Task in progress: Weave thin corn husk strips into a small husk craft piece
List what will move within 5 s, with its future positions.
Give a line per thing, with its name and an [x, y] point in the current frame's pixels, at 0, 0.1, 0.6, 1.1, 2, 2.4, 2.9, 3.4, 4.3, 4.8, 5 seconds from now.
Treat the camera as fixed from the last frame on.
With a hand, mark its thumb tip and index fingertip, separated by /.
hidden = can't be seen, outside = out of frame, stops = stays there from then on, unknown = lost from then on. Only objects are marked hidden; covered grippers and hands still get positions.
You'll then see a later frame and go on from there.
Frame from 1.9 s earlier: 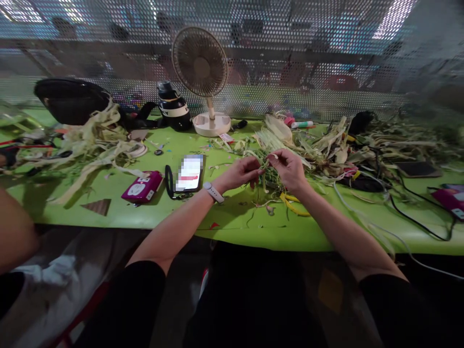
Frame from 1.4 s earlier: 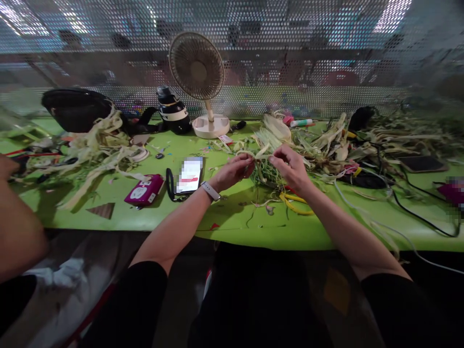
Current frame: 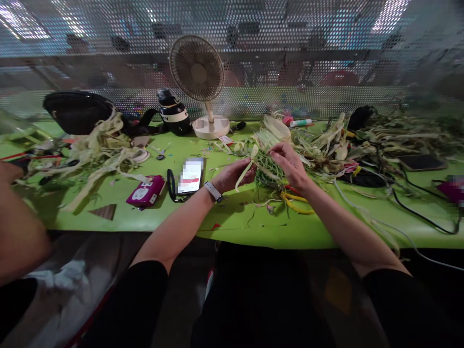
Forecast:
small woven corn husk piece: [253, 159] [253, 160] [256, 164] [255, 157] [253, 160] [256, 164] [260, 162] [260, 162] [256, 159] [254, 169] [256, 166]
left hand: [254, 158]/[251, 171] [256, 159]/[250, 174] [258, 165]/[255, 175] [254, 155]/[253, 161] [258, 163]/[255, 160] [258, 169]/[255, 163] [259, 167]/[258, 162] [259, 167]/[255, 163] [254, 161]/[248, 157] [258, 183]/[256, 177] [258, 177]/[259, 168]
right hand: [268, 155]/[267, 158] [265, 156]/[263, 162] [256, 165]/[263, 168] [263, 161]/[268, 161] [257, 171]/[255, 170] [258, 166]/[263, 166] [260, 162]/[267, 165] [258, 161]/[266, 164] [262, 168]/[258, 160] [257, 172]/[255, 174] [259, 166]/[260, 170]

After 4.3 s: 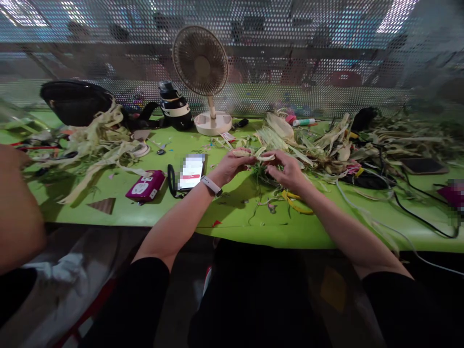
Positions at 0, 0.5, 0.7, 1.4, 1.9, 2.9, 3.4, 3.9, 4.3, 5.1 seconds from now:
small woven corn husk piece: [258, 157] [256, 166] [258, 164] [265, 157] [264, 155] [257, 156] [262, 161] [263, 160] [261, 155] [260, 157]
left hand: [256, 159]/[250, 154] [259, 181]/[258, 175] [261, 175]/[261, 166] [265, 166]/[255, 153] [263, 162]/[256, 155] [255, 156]/[247, 149] [265, 170]/[257, 164] [266, 167]/[259, 161] [259, 157]/[251, 153] [263, 162]/[257, 157]
right hand: [264, 166]/[261, 158] [259, 170]/[257, 172] [262, 163]/[262, 168] [268, 155]/[271, 162] [267, 154]/[269, 161] [262, 163]/[261, 165] [263, 160]/[266, 163] [263, 156]/[270, 158] [266, 155]/[273, 153] [262, 160]/[262, 159]

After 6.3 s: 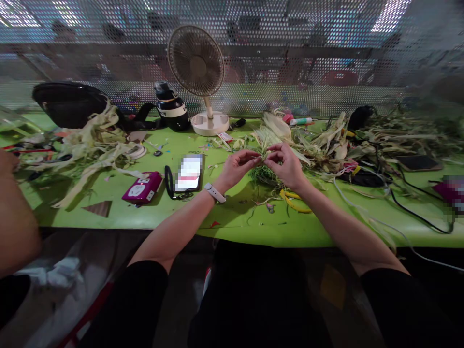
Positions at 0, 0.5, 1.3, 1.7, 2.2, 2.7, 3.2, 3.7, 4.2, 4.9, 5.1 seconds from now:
left hand: [261, 161]/[260, 158] [261, 158]/[254, 160] [263, 161]/[255, 163] [258, 157]/[253, 159] [261, 163]/[253, 165] [259, 163]/[255, 165] [266, 174]/[256, 175] [265, 168]/[264, 167] [269, 176]/[264, 181] [266, 167]/[266, 164] [261, 163]/[263, 166]
right hand: [263, 160]/[267, 151] [259, 169]/[260, 159] [263, 168]/[265, 166] [263, 169]/[263, 164] [259, 167]/[261, 159] [268, 152]/[269, 158] [266, 151]/[272, 163] [265, 153]/[269, 163] [264, 153]/[268, 163] [275, 145]/[277, 155] [266, 152]/[269, 160]

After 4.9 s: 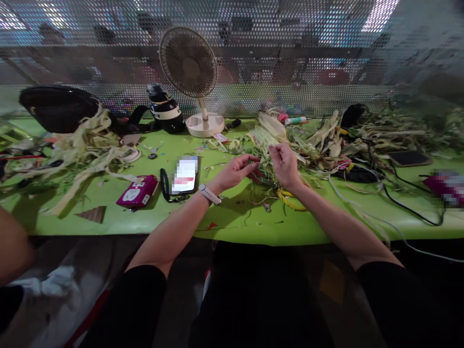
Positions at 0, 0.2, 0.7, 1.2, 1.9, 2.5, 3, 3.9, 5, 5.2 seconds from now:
small woven corn husk piece: [264, 161] [261, 165] [256, 159] [251, 158] [253, 157] [257, 158] [254, 161] [257, 160] [255, 163] [255, 164]
left hand: [261, 167]/[261, 164] [257, 163]/[258, 166] [257, 160]/[251, 164] [256, 161]/[247, 158] [253, 157]/[253, 155] [257, 166]/[254, 162] [251, 169]/[249, 170] [256, 164]/[248, 159] [257, 168]/[249, 164] [256, 168]/[248, 163]
right hand: [269, 144]/[272, 154] [260, 151]/[264, 160] [264, 147]/[268, 162] [249, 170]/[255, 175] [257, 157]/[261, 169] [259, 156]/[264, 169] [262, 156]/[269, 168] [256, 165]/[261, 160] [260, 169]/[257, 169] [260, 167]/[258, 168]

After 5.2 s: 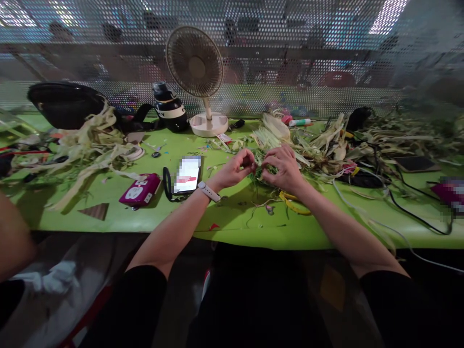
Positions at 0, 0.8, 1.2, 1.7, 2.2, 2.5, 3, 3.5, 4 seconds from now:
small woven corn husk piece: [259, 165] [260, 158] [257, 165] [263, 160] [263, 161] [261, 154] [259, 160] stops
left hand: [260, 170]/[252, 165] [253, 163]/[253, 157] [248, 165]/[250, 159] [261, 157]/[255, 170] [263, 161]/[262, 168] [259, 160]/[262, 161] [255, 159]/[259, 157] [263, 167]/[258, 166] [264, 169]/[265, 169]
right hand: [263, 169]/[261, 169] [265, 163]/[265, 154] [262, 168]/[262, 167] [271, 159]/[267, 161] [268, 161]/[264, 162] [271, 158]/[267, 153] [261, 165]/[263, 164] [263, 162]/[267, 167] [260, 158]/[268, 170]

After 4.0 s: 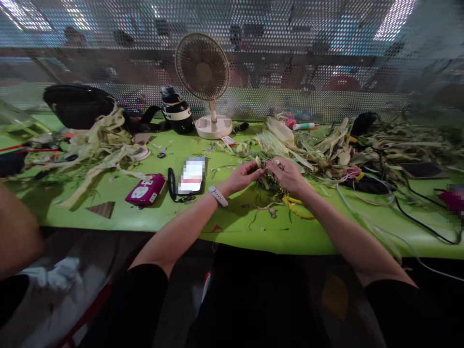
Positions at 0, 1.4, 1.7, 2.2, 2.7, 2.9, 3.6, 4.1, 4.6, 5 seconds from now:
left hand: [268, 172]/[269, 172] [262, 162]/[259, 168] [263, 165]/[261, 168] [263, 161]/[257, 171] [265, 166]/[257, 175] [266, 166]/[256, 176] [258, 162]/[256, 167] [252, 162]/[250, 167] [263, 170]/[260, 170] [266, 174]/[259, 174]
right hand: [264, 160]/[272, 173] [263, 166]/[264, 167] [264, 168]/[267, 169] [267, 166]/[271, 165] [266, 168]/[270, 165] [267, 168]/[272, 167] [267, 162]/[267, 162] [266, 167]/[265, 168] [263, 173]/[264, 174] [265, 164]/[268, 170]

